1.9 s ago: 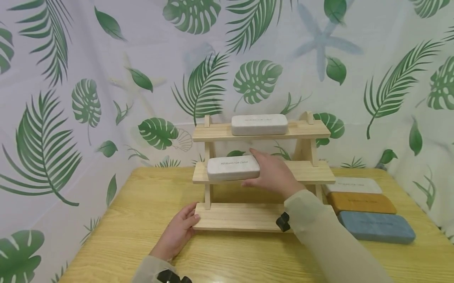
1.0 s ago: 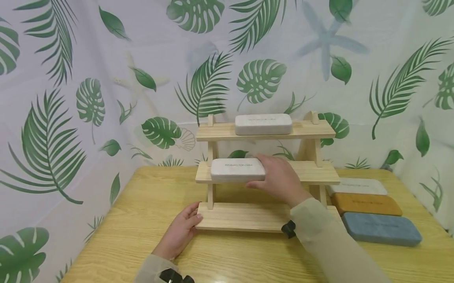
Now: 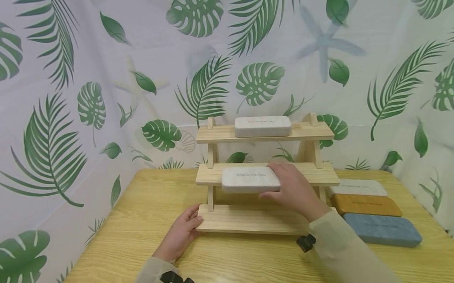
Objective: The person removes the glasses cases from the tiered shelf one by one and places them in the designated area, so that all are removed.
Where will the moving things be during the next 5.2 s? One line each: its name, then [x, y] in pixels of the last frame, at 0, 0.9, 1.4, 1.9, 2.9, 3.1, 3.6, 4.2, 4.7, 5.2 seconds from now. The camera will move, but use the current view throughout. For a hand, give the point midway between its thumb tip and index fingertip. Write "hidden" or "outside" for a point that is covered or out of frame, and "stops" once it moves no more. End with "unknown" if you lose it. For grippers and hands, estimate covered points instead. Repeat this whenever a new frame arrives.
white glasses case: [251, 178] [265, 195] [283, 205] [308, 206] [352, 214] [358, 215] [358, 220] [367, 227] [388, 239] [385, 246]
blue glasses case: [383, 230] [383, 230] [383, 230] [383, 230] [383, 230] [383, 230] [383, 230] [383, 230] [383, 230] [370, 218]
orange glasses case: [367, 205] [367, 205] [367, 205] [367, 205] [367, 205] [367, 205] [367, 205] [367, 205] [367, 205] [360, 199]
right hand: [268, 178] [280, 191] [296, 198] [317, 201] [358, 208] [362, 210] [365, 214] [373, 220] [391, 228] [388, 231]

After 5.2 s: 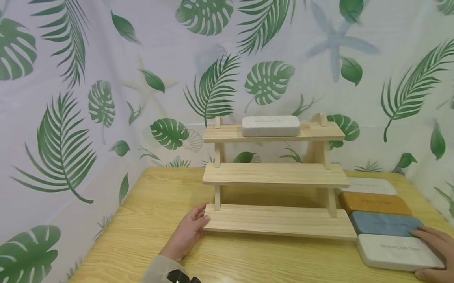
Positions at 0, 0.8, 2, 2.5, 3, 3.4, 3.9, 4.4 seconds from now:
white glasses case: [399, 252] [381, 231] [370, 229] stops
blue glasses case: [386, 223] [372, 206] [399, 208] stops
orange glasses case: [375, 203] [365, 189] [383, 188] stops
white glasses case: [368, 186] [361, 174] stops
right hand: [400, 236] [383, 221] [354, 183] [336, 173] [325, 162] [314, 155] [296, 151] [291, 137]

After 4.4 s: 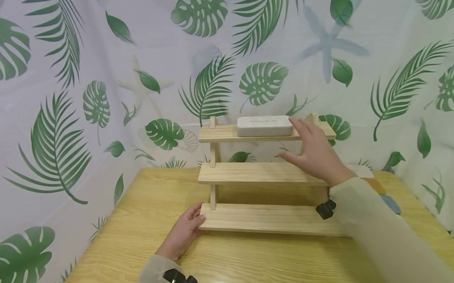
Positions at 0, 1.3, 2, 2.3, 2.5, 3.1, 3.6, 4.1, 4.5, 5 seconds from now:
white glasses case: [265, 126] [263, 126] [263, 128] [264, 128] [264, 129] [269, 136] [275, 148] [281, 161] [287, 169] [311, 179]
right hand: [285, 137] [269, 124] [270, 130] [271, 131] [271, 131] [276, 139] [283, 149] [288, 161] [293, 168] [314, 177]

